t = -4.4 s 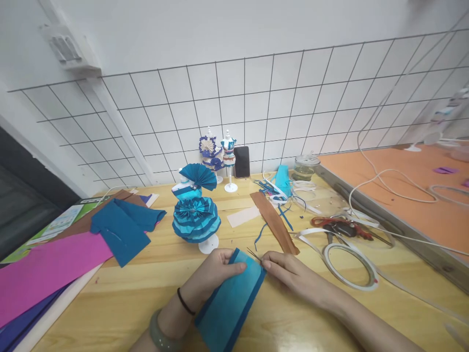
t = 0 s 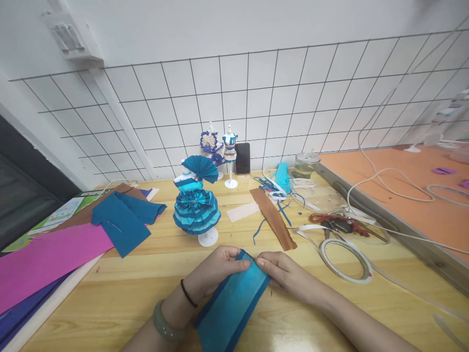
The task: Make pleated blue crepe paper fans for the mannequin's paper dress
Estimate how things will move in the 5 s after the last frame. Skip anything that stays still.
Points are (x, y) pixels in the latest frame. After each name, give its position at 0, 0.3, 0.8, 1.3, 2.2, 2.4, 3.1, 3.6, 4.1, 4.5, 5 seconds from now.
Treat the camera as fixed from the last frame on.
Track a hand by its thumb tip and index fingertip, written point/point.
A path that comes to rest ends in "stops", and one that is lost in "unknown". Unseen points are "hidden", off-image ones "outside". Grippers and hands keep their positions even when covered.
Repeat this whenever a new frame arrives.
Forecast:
light blue crepe paper strip with dark blue edges: (232, 301) (232, 303) (231, 302) (238, 299) (246, 261) (243, 263) (242, 263) (247, 260) (257, 260) (240, 288) (232, 293)
yellow-handled thread snips: (255, 259) (253, 259) (270, 236) (288, 247) (288, 247) (288, 247) (288, 247) (288, 247) (288, 247) (288, 247) (276, 239)
left hand: (253, 265)/(252, 271) (254, 267)/(253, 273) (250, 274)/(252, 256) (255, 288)/(259, 254) (225, 269)/(222, 253) (226, 270)/(223, 257) (227, 270)/(223, 257) (231, 259)/(233, 240) (239, 257)/(247, 236) (245, 249)/(248, 251) (245, 255)/(246, 255)
right hand: (256, 259)/(271, 277) (257, 260)/(271, 276) (270, 241)/(274, 234) (255, 253)/(259, 262) (270, 242)/(270, 247) (264, 252)/(259, 246) (251, 279)/(243, 272) (247, 287)/(239, 263) (260, 257)/(255, 254) (259, 256)/(255, 256) (284, 242)/(276, 241)

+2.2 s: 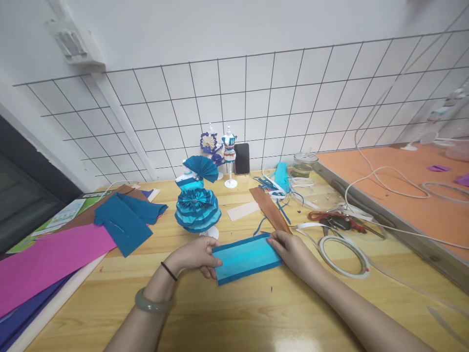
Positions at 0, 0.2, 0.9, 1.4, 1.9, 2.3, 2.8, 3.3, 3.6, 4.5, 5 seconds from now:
light blue crepe paper strip with dark blue edges: (246, 258) (244, 260) (242, 260) (248, 257) (257, 256) (241, 283) (233, 288) (234, 293) stops
yellow-handled thread snips: (286, 241) (286, 241) (286, 241) (286, 241) (286, 241) (286, 241) (275, 235) (257, 249) (255, 251) stops
left hand: (226, 266)/(223, 251) (227, 267)/(224, 254) (228, 266)/(224, 255) (232, 255)/(234, 238) (239, 252)/(247, 233) (245, 246)/(248, 248) (246, 252)/(246, 252) (251, 259)/(252, 259) (251, 256)/(251, 261) (254, 257)/(254, 263) (254, 258)/(252, 267)
right hand: (270, 239)/(270, 245) (264, 249)/(259, 243) (251, 275)/(244, 269) (248, 283)/(240, 260) (260, 253)/(255, 250) (259, 253)/(255, 253) (284, 239)/(276, 238) (263, 251)/(256, 259) (261, 256)/(252, 261) stops

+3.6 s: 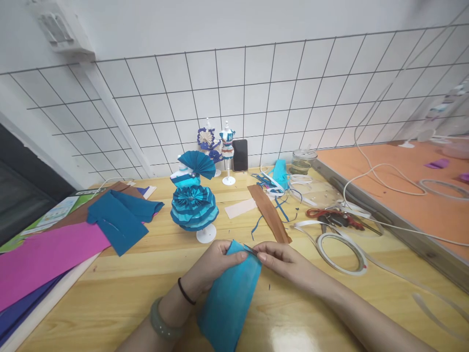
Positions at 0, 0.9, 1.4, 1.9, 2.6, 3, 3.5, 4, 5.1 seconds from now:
light blue crepe paper strip with dark blue edges: (232, 294) (232, 294) (231, 293) (231, 293) (232, 300) (231, 302) (230, 297) (234, 302) (240, 259)
yellow-handled thread snips: (254, 251) (254, 250) (252, 251) (260, 238) (267, 252) (274, 243) (273, 235) (283, 243) (283, 243)
brown crepe paper strip: (270, 213) (270, 213) (270, 213) (270, 213) (270, 213) (270, 213) (270, 213) (270, 213) (276, 204)
left hand: (249, 255)/(249, 260) (252, 256)/(252, 262) (252, 257)/(250, 266) (250, 256)/(247, 265) (258, 270)/(250, 261) (258, 272)/(252, 264) (248, 248)/(243, 262) (254, 278)/(249, 236) (229, 268)/(232, 233)
right hand: (260, 255)/(250, 260) (259, 255)/(250, 262) (258, 255)/(252, 262) (263, 240)/(256, 244) (251, 262)/(253, 271) (260, 244)/(264, 259) (270, 239)/(271, 223) (260, 250)/(255, 240) (263, 241)/(261, 236)

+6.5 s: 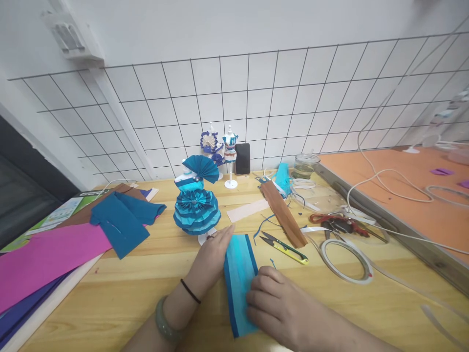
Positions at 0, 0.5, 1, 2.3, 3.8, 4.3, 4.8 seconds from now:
light blue crepe paper strip with dark blue edges: (241, 283) (240, 282) (257, 269) (261, 240) (249, 253) (248, 250) (247, 241)
left hand: (225, 246)/(237, 227) (231, 246)/(244, 237) (258, 283)/(265, 266) (240, 239)/(228, 224) (248, 258)/(242, 242) (244, 254)/(243, 252) (238, 245)/(240, 244)
right hand: (255, 314)/(254, 322) (255, 311)/(246, 316) (271, 239)/(271, 242) (277, 242)/(276, 227) (256, 260)/(255, 258) (261, 253)/(254, 253) (260, 261)/(254, 258)

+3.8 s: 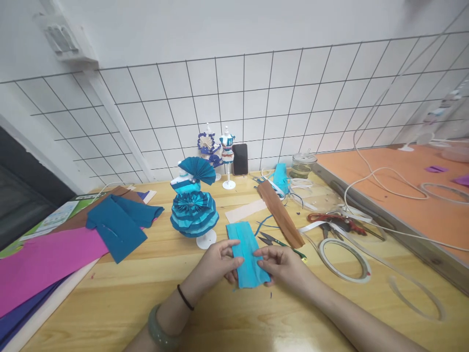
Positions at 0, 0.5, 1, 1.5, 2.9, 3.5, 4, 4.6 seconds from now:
light blue crepe paper strip with dark blue edges: (248, 254) (246, 251) (245, 242) (245, 238) (245, 239) (243, 238) (258, 294) (248, 258)
left hand: (246, 260)/(240, 243) (242, 255)/(241, 253) (236, 246)/(239, 246) (248, 255)/(250, 249) (241, 247)/(242, 262) (240, 247)/(244, 244) (246, 251)/(258, 254) (252, 260)/(252, 253)
right hand: (254, 261)/(254, 259) (260, 254)/(253, 254) (259, 262)/(253, 259) (261, 252)/(259, 261) (263, 245)/(266, 263) (265, 251)/(261, 251) (270, 247)/(274, 263) (256, 259)/(256, 234)

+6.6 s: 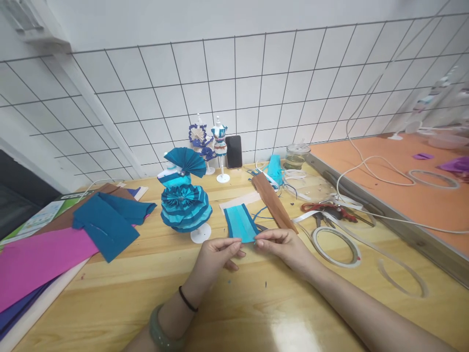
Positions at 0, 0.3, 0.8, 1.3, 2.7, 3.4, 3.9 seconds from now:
left hand: (241, 244)/(243, 242) (242, 244)/(241, 245) (243, 244)/(237, 248) (243, 246)/(232, 243) (240, 250)/(227, 228) (240, 241)/(234, 243) (231, 233)/(231, 226)
right hand: (258, 244)/(255, 242) (258, 243)/(257, 243) (257, 243)/(258, 246) (256, 243)/(262, 240) (257, 241)/(262, 239) (260, 239)/(261, 236) (262, 236)/(262, 233)

